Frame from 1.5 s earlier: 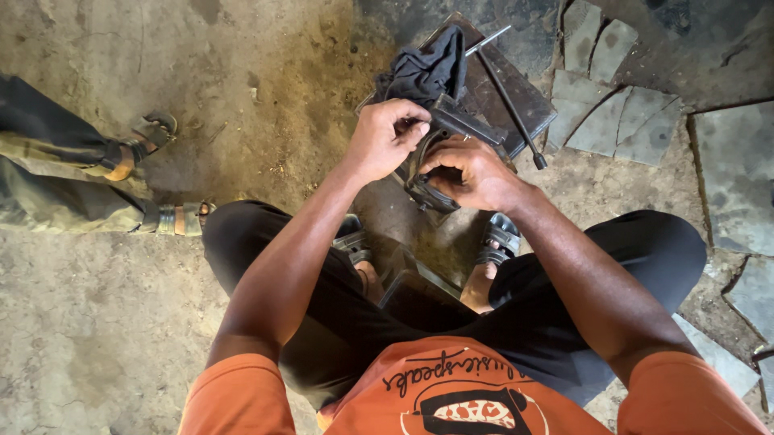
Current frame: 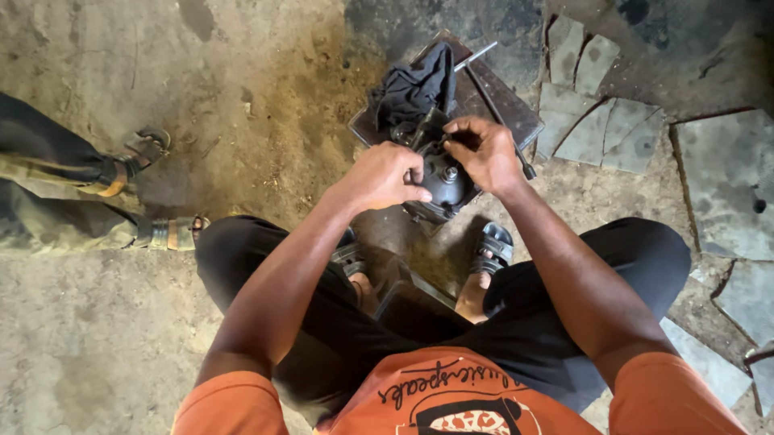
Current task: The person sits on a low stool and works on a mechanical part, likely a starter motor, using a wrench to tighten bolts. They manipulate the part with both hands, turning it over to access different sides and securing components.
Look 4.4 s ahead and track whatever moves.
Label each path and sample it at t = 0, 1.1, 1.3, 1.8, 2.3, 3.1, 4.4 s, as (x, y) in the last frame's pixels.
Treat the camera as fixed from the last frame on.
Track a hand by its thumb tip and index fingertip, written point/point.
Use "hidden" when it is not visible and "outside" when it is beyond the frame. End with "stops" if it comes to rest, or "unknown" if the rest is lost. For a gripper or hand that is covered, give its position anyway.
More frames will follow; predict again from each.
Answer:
right hand: (449, 144)/(451, 131) (444, 160)/(440, 145) (443, 160)/(438, 146) (432, 161)/(445, 147) (436, 162)/(443, 147) stops

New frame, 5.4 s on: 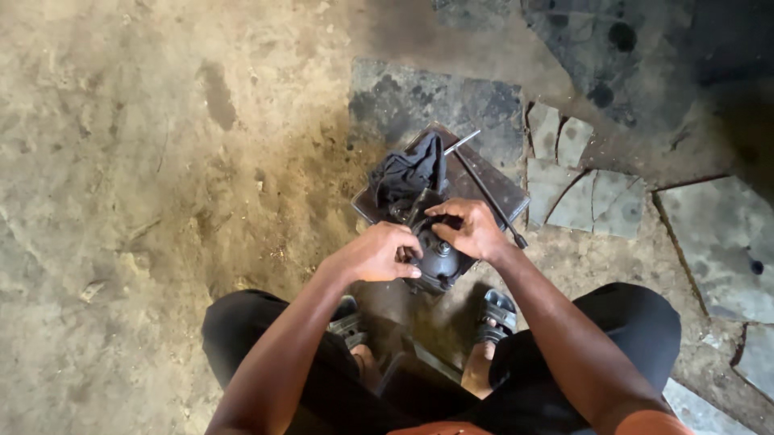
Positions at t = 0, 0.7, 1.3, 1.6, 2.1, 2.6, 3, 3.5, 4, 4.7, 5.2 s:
left hand: (414, 276)/(416, 258) (413, 266)/(417, 251) (415, 266)/(417, 249) (413, 264)/(418, 251) (415, 264)/(416, 250) (415, 261)/(421, 246) (417, 266)/(415, 252) (417, 269)/(419, 247) (415, 264)/(417, 250) stops

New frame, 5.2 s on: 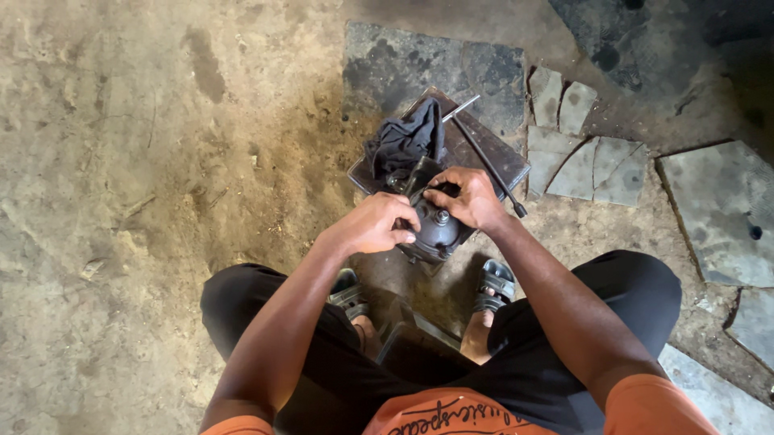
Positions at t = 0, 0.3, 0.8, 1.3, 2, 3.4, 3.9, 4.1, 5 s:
right hand: (430, 196)/(434, 184) (434, 198)/(428, 182) (443, 188)/(444, 164) (534, 153)/(533, 135) (600, 259)/(601, 253) (427, 205)/(431, 193) (427, 205)/(426, 192) stops

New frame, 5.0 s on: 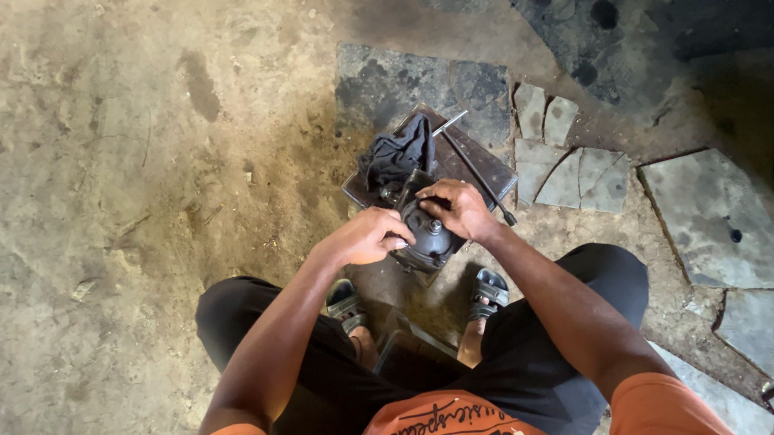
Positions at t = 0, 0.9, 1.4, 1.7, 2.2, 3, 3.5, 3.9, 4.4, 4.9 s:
right hand: (423, 207)/(421, 195) (424, 206)/(420, 189) (423, 206)/(424, 193) (423, 207)/(419, 194) (425, 206)/(418, 193) (425, 205)/(420, 195) (423, 206)/(421, 195) (420, 205)/(423, 195) (423, 204)/(421, 194) (441, 202)/(441, 192)

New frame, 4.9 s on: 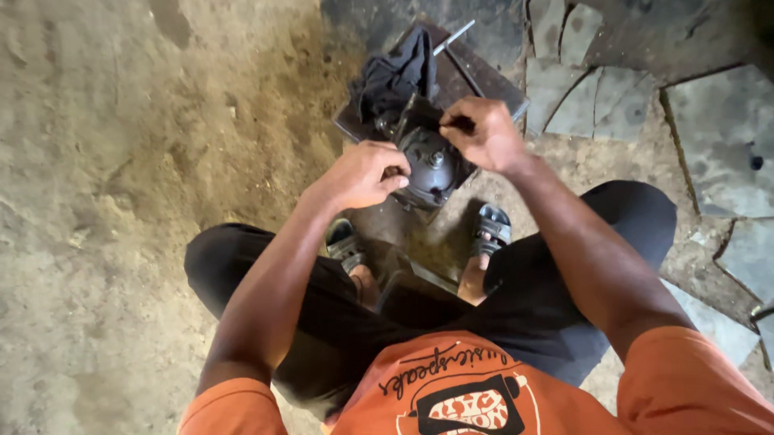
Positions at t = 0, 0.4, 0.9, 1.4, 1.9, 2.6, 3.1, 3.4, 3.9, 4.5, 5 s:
dark metal gearbox housing: (431, 156) (430, 156) (434, 152) (434, 155) (432, 166) (423, 154) (421, 140) stops
left hand: (403, 184)/(403, 175) (403, 182)/(402, 172) (409, 198)/(390, 148) (428, 211)/(396, 154) (431, 223)/(399, 167) (415, 212)/(393, 163) (402, 168)/(391, 133) (388, 164)/(383, 128) (381, 156)/(383, 121) (381, 152)/(378, 111) (383, 158)/(383, 120)
right hand: (445, 136)/(446, 124) (441, 203)/(444, 190) (449, 203)/(438, 189) (457, 138)/(474, 111) (460, 141)/(466, 129) (460, 138)/(463, 131) (455, 164)/(447, 168) (452, 181)/(443, 176) (464, 174)/(461, 170) (460, 153)/(461, 154) (460, 111)/(462, 119)

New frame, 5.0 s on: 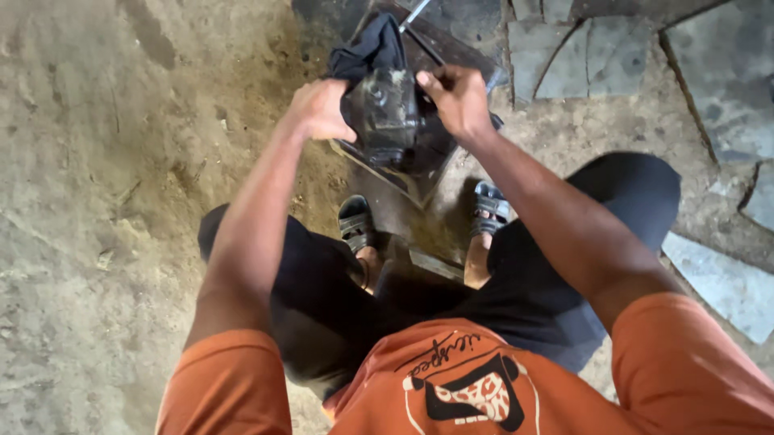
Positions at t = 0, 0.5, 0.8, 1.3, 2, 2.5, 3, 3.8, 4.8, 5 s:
left hand: (352, 137)/(347, 98) (352, 141)/(345, 102) (348, 131)/(362, 59) (396, 148)/(389, 62) (410, 145)/(394, 64) (410, 147)/(388, 55) (395, 157)/(384, 58) (322, 91)/(319, 110) (324, 124)/(325, 113) (324, 120)/(342, 89)
right hand: (421, 76)/(424, 84) (423, 87)/(425, 74) (430, 78)/(431, 86) (430, 82)/(429, 88) (427, 78)/(428, 82) (422, 89)/(424, 86) (425, 84)/(425, 77) (433, 66)/(429, 70) (424, 80)/(428, 89) (423, 81)/(427, 75)

